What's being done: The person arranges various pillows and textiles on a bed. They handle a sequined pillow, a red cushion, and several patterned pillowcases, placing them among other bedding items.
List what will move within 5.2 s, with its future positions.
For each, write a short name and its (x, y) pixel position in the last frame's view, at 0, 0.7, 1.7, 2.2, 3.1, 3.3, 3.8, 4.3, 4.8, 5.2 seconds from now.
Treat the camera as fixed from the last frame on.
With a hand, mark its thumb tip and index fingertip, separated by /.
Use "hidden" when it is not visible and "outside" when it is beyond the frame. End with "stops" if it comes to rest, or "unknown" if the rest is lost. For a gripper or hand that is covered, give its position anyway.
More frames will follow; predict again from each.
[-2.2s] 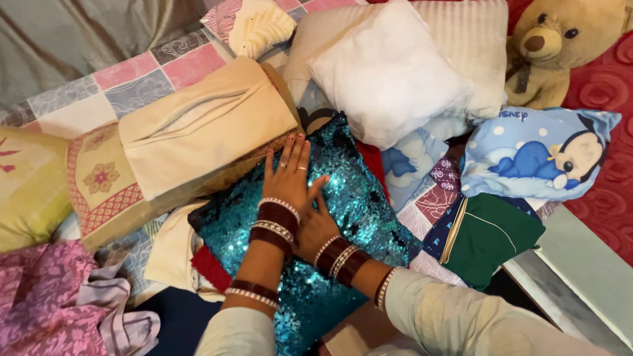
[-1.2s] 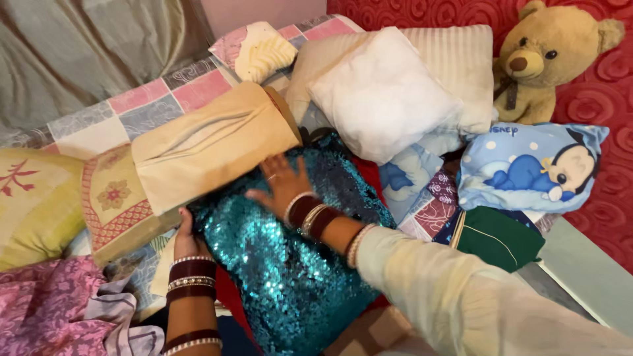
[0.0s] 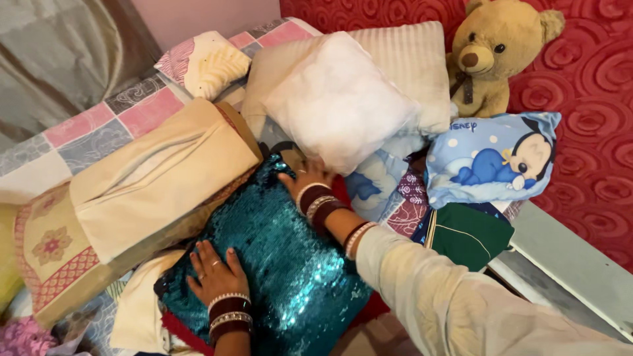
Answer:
teal sequined pillow: (272, 265) (278, 276) (269, 275) (274, 271) (251, 275) (259, 273) (91, 347) outside outside outside
left hand: (231, 252)/(205, 243) (230, 256)/(203, 248) (183, 273)/(183, 286) (134, 286)/(175, 270) (222, 292)/(206, 300) (194, 286)/(199, 303) outside/(26, 318) outside outside outside
right hand: (276, 182)/(293, 165) (257, 165)/(265, 156) (291, 217)/(301, 185) outside (305, 231)/(322, 199) (306, 210)/(333, 189) (234, 232)/(227, 213) (119, 263)/(110, 229) outside outside

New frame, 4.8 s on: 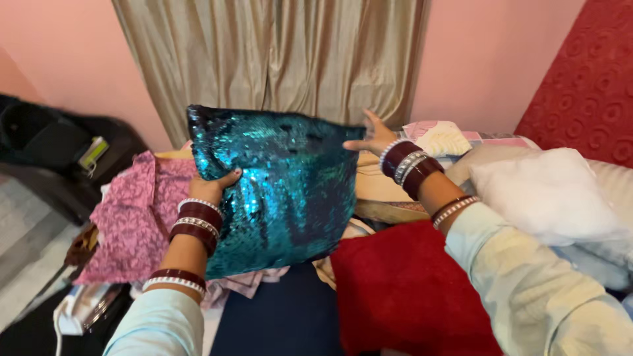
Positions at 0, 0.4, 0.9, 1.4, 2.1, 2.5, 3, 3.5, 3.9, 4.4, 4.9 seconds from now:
teal sequined pillow: (275, 188) (235, 188) (283, 118) (286, 115) (273, 95) (310, 96) (335, 137) stops
navy printed T-shirt: (277, 316) (277, 316) (277, 316) (277, 316) (277, 316) (277, 316) (277, 316) (277, 316) (277, 316) (277, 316) (294, 323)
left hand: (239, 172)/(231, 162) (236, 160)/(233, 146) (189, 143)/(158, 102) (230, 90)/(227, 87) (242, 106)/(228, 92) (277, 119)/(263, 106) (315, 199)/(313, 179) (310, 203)/(315, 191) (290, 280)/(289, 267) (293, 312)/(290, 303) (282, 318)/(282, 314)
right hand: (346, 144)/(366, 106) (269, 167)/(276, 100) (308, 85)/(320, 43) (342, 78)/(349, 53) (332, 92)/(341, 79) (345, 92)/(359, 88) (348, 162)/(355, 166) (313, 184)/(325, 165) (310, 279)/(317, 249) (320, 346)/(335, 311) outside

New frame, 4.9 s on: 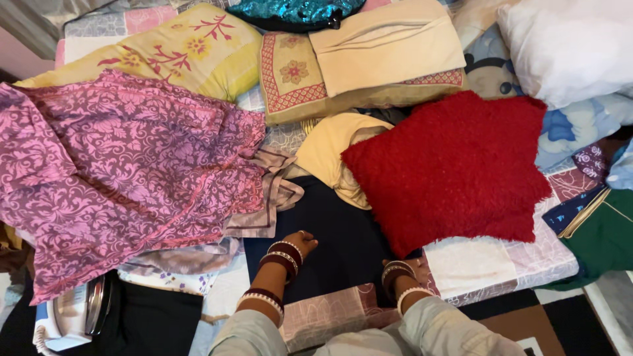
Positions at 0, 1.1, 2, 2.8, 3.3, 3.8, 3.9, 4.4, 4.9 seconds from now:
navy printed T-shirt: (326, 242) (310, 25) (307, 76) (93, 305) (130, 298) stops
pink patterned garment: (124, 173) (124, 173) (124, 173) (124, 173) (124, 173) (99, 167) (108, 163) (116, 163) (112, 181)
mauve cloth with dark border: (259, 203) (259, 203) (259, 203) (259, 203) (259, 203) (259, 203) (259, 203) (237, 202) (246, 232)
cream and brown cushion cover: (334, 153) (334, 153) (334, 153) (334, 153) (334, 153) (334, 153) (334, 153) (334, 153) (316, 147)
left hand: (315, 243)/(309, 238) outside (239, 32)/(249, 21) outside (142, 198)/(147, 203) (239, 189)/(240, 190) (245, 196)/(247, 197) (253, 187)/(260, 180) (182, 212)/(170, 219)
right hand: (374, 264)/(395, 261) outside outside (58, 262)/(44, 259) (212, 146)/(202, 150) (270, 153)/(270, 150) (265, 157)/(265, 152) (269, 177)/(269, 170) (313, 191)/(317, 179)

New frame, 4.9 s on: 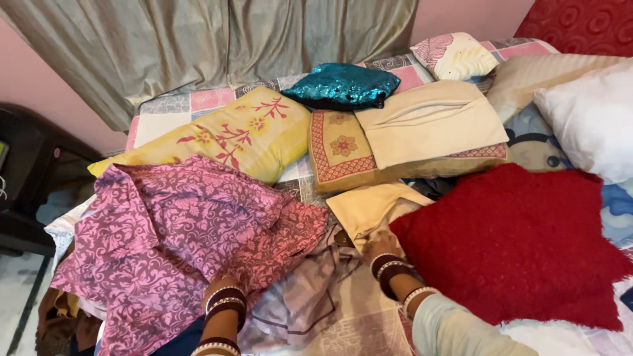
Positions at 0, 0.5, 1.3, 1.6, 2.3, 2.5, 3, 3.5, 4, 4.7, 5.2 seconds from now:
pink patterned garment: (183, 242) (188, 211) stops
cream and brown cushion cover: (371, 210) (358, 234) (357, 141) (375, 138) (310, 171) (303, 231) (250, 233) stops
red furry cushion: (500, 242) (500, 242) (500, 242) (500, 242) (500, 242) (500, 242) (500, 242) (498, 237) (410, 239) (351, 251) (351, 251)
white leaf-print cushion cover: hidden (383, 192) (383, 192) (383, 192) (383, 192) (383, 192) (383, 192) (383, 192) (383, 192) (383, 192) (376, 181)
dark grey cloth: (433, 187) (433, 187) (433, 187) (433, 187) (433, 187) (433, 187) (433, 187) (433, 187) (433, 187) (433, 187) (417, 182)
left hand: (245, 275)/(232, 281) (341, 226)/(335, 204) (352, 94)/(325, 76) (292, 101)/(288, 79) (222, 223)/(215, 217) (241, 295)/(241, 281) (362, 242)/(364, 230) (463, 211)/(445, 198) (375, 159)/(354, 170) (400, 217)/(392, 203) (381, 192)/(374, 177)
right hand: (367, 254)/(370, 240) (341, 230)/(338, 216) (512, 70)/(505, 56) (524, 44)/(526, 34) (399, 163)/(398, 162) (413, 277)/(405, 265) (459, 249)/(449, 236) (519, 213)/(532, 192) (468, 227)/(431, 191) (465, 222)/(457, 196) (431, 187)/(431, 175)

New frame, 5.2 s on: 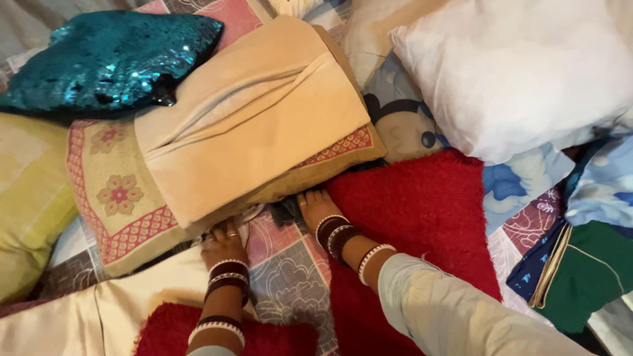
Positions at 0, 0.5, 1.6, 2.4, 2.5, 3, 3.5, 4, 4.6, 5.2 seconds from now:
red furry cushion: (415, 247) (407, 259) (440, 337) stops
white leaf-print cushion cover: (232, 225) (237, 284) hidden hidden hidden hidden hidden outside outside hidden
dark grey cloth: (287, 210) (281, 253) (282, 302) stops
left hand: (240, 243)/(228, 221) (276, 284)/(272, 280) unknown
right hand: (306, 213)/(304, 194) (308, 312)/(314, 308) outside outside unknown

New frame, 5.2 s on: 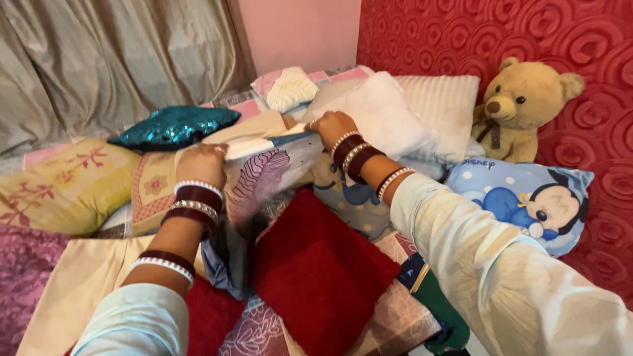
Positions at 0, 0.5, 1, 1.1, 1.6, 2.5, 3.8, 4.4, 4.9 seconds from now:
white leaf-print cushion cover: (269, 173) (299, 232) (296, 263) stops
white cushion insert: (376, 117) (376, 117) (380, 84) (384, 80) (333, 125) (297, 197) (308, 189) (309, 173) (336, 169)
left hand: (217, 160)/(225, 153) (292, 270)/(288, 266) (328, 165)/(328, 164) (334, 161)/(334, 159) (267, 162)/(259, 182) (297, 248)/(248, 236) (296, 237)/(256, 222) (283, 210)/(289, 212) (323, 248)/(318, 236)
right hand: (322, 130)/(309, 130) (351, 224)/(347, 220) (384, 140)/(395, 118) (390, 138)/(412, 118) (347, 169)/(343, 159) (298, 218)/(307, 197) (315, 226)/(337, 199) (344, 174)/(360, 165) (381, 185)/(374, 189)

